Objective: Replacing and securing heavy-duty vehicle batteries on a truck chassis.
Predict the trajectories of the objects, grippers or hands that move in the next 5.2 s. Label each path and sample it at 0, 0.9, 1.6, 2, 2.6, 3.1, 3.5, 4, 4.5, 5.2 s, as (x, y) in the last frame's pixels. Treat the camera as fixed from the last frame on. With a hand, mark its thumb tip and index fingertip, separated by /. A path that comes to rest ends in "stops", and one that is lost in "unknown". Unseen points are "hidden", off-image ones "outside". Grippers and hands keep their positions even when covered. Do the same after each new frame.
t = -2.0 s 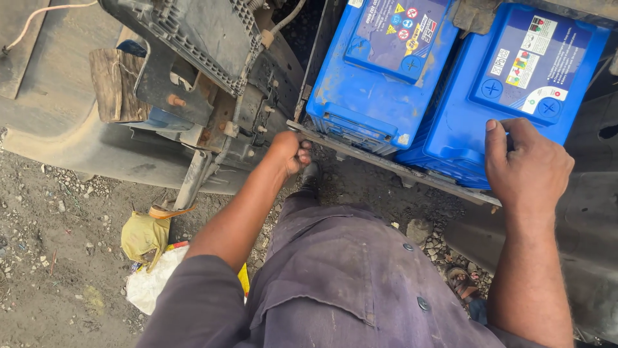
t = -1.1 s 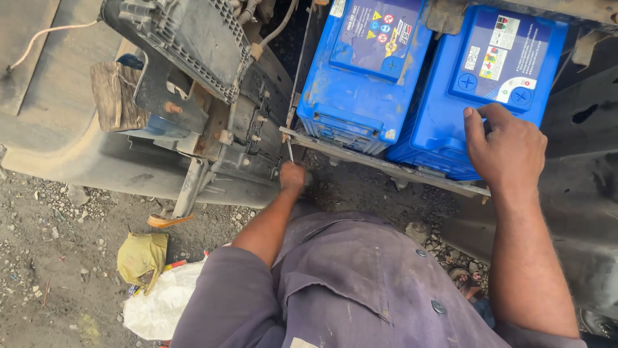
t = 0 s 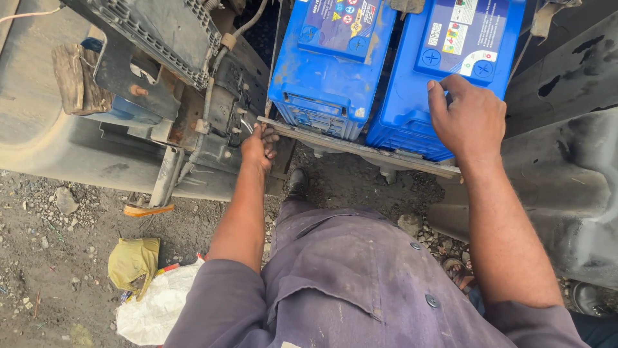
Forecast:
small silver wrench: (248, 128) (234, 122) (253, 125) (255, 143) (262, 133) (268, 136) (268, 131) (267, 132) (268, 132) (263, 139)
left hand: (257, 123)/(270, 130) (249, 120)/(252, 126) (262, 127)/(267, 131) (267, 149)/(263, 140) (276, 139)/(276, 138) (285, 142)/(286, 144) (287, 137)/(289, 133) (287, 139)/(289, 133) (289, 136)/(291, 132) (274, 137)/(275, 136)
right hand: (432, 84)/(441, 89) (433, 83)/(440, 90) (431, 190)/(425, 195) (500, 110)/(495, 120) (467, 88)/(465, 98) (467, 87)/(468, 98) (472, 90)/(472, 102) (474, 95)/(470, 102) (472, 97)/(470, 106) (470, 98)/(469, 112)

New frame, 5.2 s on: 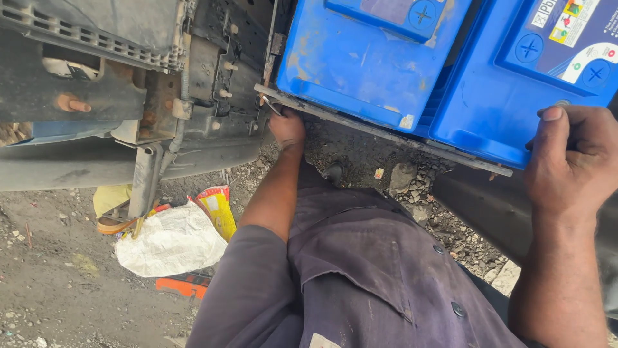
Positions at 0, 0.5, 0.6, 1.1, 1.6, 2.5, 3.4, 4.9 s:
small silver wrench: (272, 107) (276, 113) (278, 114) (268, 104) (463, 188) (505, 175) (475, 171) (484, 176)
left hand: (285, 107)/(286, 104) (286, 109)/(287, 108) (289, 107)/(287, 107) (279, 120)/(274, 120) (452, 200)/(454, 183) (554, 140)/(546, 124) (560, 159)/(554, 141) (551, 161)/(543, 142)
right hand: (555, 115)/(546, 132) (573, 134)/(555, 143) (578, 133)/(554, 139) (517, 186)/(527, 182) (465, 182)/(452, 176) (500, 178)/(506, 178) (496, 165)/(503, 160) (508, 169)/(501, 163)

